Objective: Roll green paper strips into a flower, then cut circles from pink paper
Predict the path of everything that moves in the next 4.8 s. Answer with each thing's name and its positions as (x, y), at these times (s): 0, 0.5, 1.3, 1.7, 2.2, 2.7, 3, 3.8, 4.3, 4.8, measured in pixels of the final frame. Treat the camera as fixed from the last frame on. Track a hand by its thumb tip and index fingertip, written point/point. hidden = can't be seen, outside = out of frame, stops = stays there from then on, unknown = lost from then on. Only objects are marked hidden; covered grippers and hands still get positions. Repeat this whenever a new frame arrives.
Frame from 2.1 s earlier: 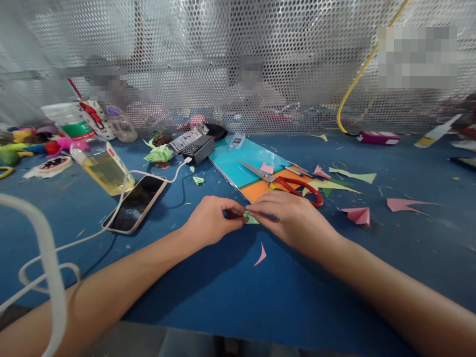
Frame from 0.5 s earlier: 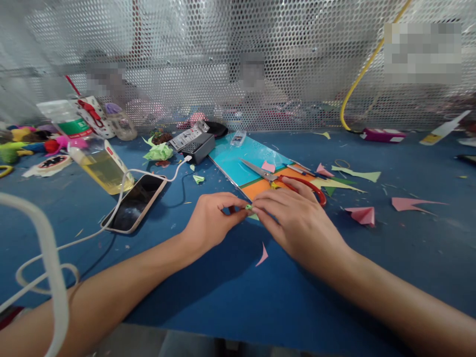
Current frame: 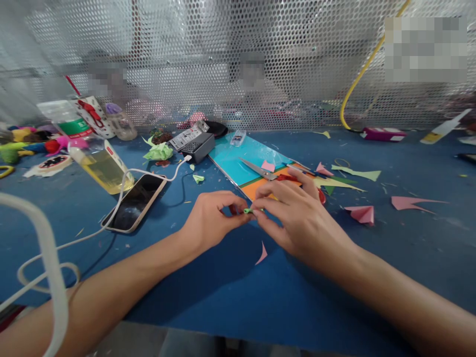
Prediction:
pleated green paper flower: (248, 211) (249, 201) (244, 208) (239, 190) (242, 193) (246, 196) (248, 200) (248, 203) (242, 204) (241, 206)
left hand: (248, 214)/(245, 216) (245, 199)/(240, 196) (240, 209)/(238, 208) (240, 195)/(232, 199) (246, 197)/(235, 203) (247, 202)/(236, 208) (247, 208)/(238, 211) (246, 210)/(236, 212) stops
right hand: (259, 206)/(255, 214) (264, 206)/(264, 199) (255, 205)/(241, 204) (251, 202)/(241, 187) (264, 200)/(250, 196) (263, 205)/(261, 196) (258, 201)/(244, 187) (260, 213)/(260, 213) (245, 209)/(246, 214) (247, 210)/(248, 216)

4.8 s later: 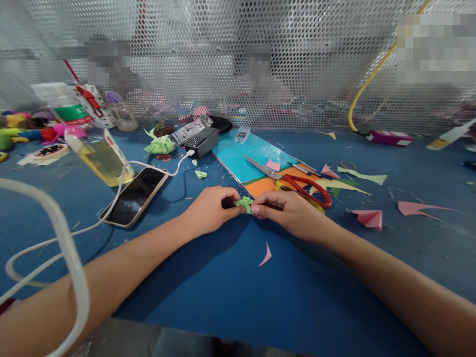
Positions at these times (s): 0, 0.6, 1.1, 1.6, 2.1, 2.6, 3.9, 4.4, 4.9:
pleated green paper flower: (245, 204) (253, 189) (252, 201) (253, 217) (260, 221) (256, 222) (257, 220) (258, 218) (257, 215)
left hand: (247, 208)/(242, 210) (252, 196)/(239, 185) (252, 198)/(248, 197) (253, 215)/(254, 212) (253, 210)/(258, 209) (253, 211)/(255, 216) (251, 207)/(259, 210) (253, 211)/(257, 217) (251, 213)/(251, 217)
right hand: (252, 209)/(252, 215) (257, 200)/(264, 202) (261, 208)/(258, 207) (260, 209)/(255, 207) (263, 208)/(261, 213) (263, 211)/(259, 216) (263, 207)/(262, 214) (264, 206)/(262, 216) (267, 208)/(265, 217)

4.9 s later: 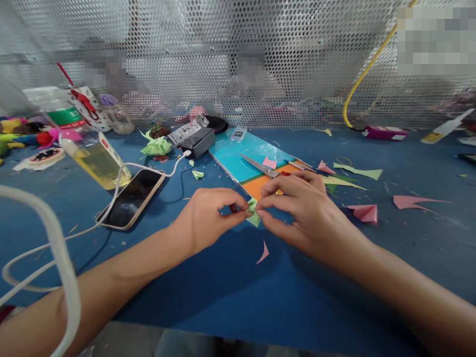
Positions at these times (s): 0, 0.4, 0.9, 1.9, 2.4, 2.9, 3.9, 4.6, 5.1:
pleated green paper flower: (253, 213) (249, 212) (256, 212) (255, 208) (253, 195) (255, 206) (254, 216) (258, 213) (261, 205)
folded green paper cone: (198, 175) (198, 175) (198, 175) hidden hidden hidden hidden (192, 179) (233, 194)
left hand: (247, 212)/(247, 216) (248, 220)/(246, 221) (249, 217)/(247, 220) (255, 211)/(249, 205) (244, 199)/(243, 195) (250, 205)/(248, 198) (250, 217)/(249, 217) (203, 185)/(201, 184) (242, 196)/(235, 199)
right hand: (262, 207)/(261, 215) (255, 212)/(256, 222) (259, 213)/(255, 216) (279, 204)/(257, 214) (266, 208)/(254, 184) (262, 205)/(253, 193) (260, 211)/(257, 218) (266, 208)/(268, 214) (268, 201)/(273, 208)

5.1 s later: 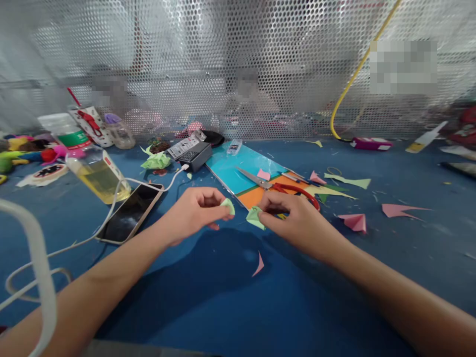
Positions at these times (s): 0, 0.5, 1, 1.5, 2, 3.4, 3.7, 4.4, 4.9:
pleated green paper flower: (255, 217) (254, 227) (250, 231) (248, 227) (246, 228) (245, 218) (246, 218) (250, 219) (249, 222)
folded green paper cone: (228, 207) (246, 212) (241, 220) (239, 219) (240, 219) (260, 263) stops
left hand: (236, 209)/(230, 212) (254, 228)/(249, 229) (243, 226)/(235, 221) (238, 224)/(243, 216) (239, 222)/(245, 214) (245, 212)/(240, 200) (244, 214)/(245, 200) (249, 225)/(251, 207) (242, 226)/(246, 227)
right hand: (261, 213)/(267, 220) (250, 217)/(254, 226) (252, 221)/(246, 229) (255, 219)/(248, 227) (253, 221)/(250, 229) (252, 214)/(254, 222) (252, 214)/(254, 223) (252, 214)/(256, 227) (252, 216)/(251, 217)

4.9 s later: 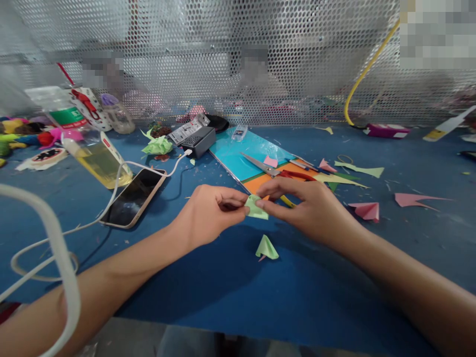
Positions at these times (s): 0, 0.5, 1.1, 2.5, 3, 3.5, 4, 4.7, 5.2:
pleated green paper flower: (256, 207) (260, 219) (254, 212) (247, 201) (247, 200) (249, 203) (262, 213) (258, 214) (260, 223)
folded green paper cone: (267, 249) (267, 249) (267, 249) (265, 244) (264, 248) (258, 229) (271, 232) (263, 231) (266, 241)
left hand: (249, 211)/(253, 212) (248, 218)/(251, 228) (244, 206)/(244, 220) (238, 197)/(238, 207) (238, 197)/(238, 206) (241, 199)/(240, 208) (253, 215)/(252, 216) (254, 220)/(236, 237) (256, 227)/(256, 242)
right hand: (260, 201)/(258, 203) (258, 206)/(253, 210) (260, 206)/(263, 208) (273, 245)/(260, 259) (262, 255)/(259, 255) (266, 219)/(259, 231) (270, 221)/(291, 238) (264, 215)/(279, 229) (262, 226)/(279, 233)

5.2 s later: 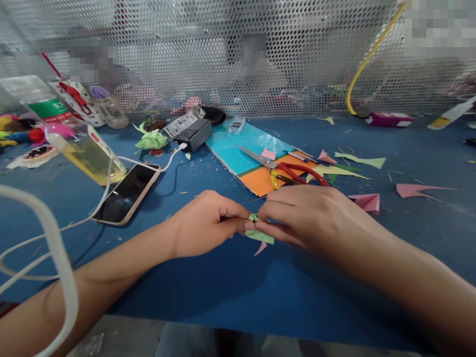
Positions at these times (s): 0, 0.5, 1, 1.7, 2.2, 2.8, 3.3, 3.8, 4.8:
pleated green paper flower: (254, 218) (256, 213) (254, 213) (256, 208) (253, 207) (257, 211) (254, 208) stops
folded green paper cone: (260, 236) (264, 235) (262, 235) (265, 227) (261, 225) (260, 234) (258, 227) stops
left hand: (251, 222)/(251, 238) (251, 221)/(252, 235) (250, 219)/(248, 233) (256, 209)/(265, 215) (247, 207)/(254, 209) (257, 219)/(254, 214) (252, 209)/(254, 192) (250, 210)/(250, 206) (243, 210)/(253, 204)
right hand: (257, 221)/(274, 227) (252, 217)/(270, 228) (253, 217)/(270, 230) (254, 211)/(266, 222) (254, 210)/(262, 221) (255, 215)/(272, 230) (252, 215)/(271, 225) (253, 211)/(265, 221) (254, 210)/(261, 221)

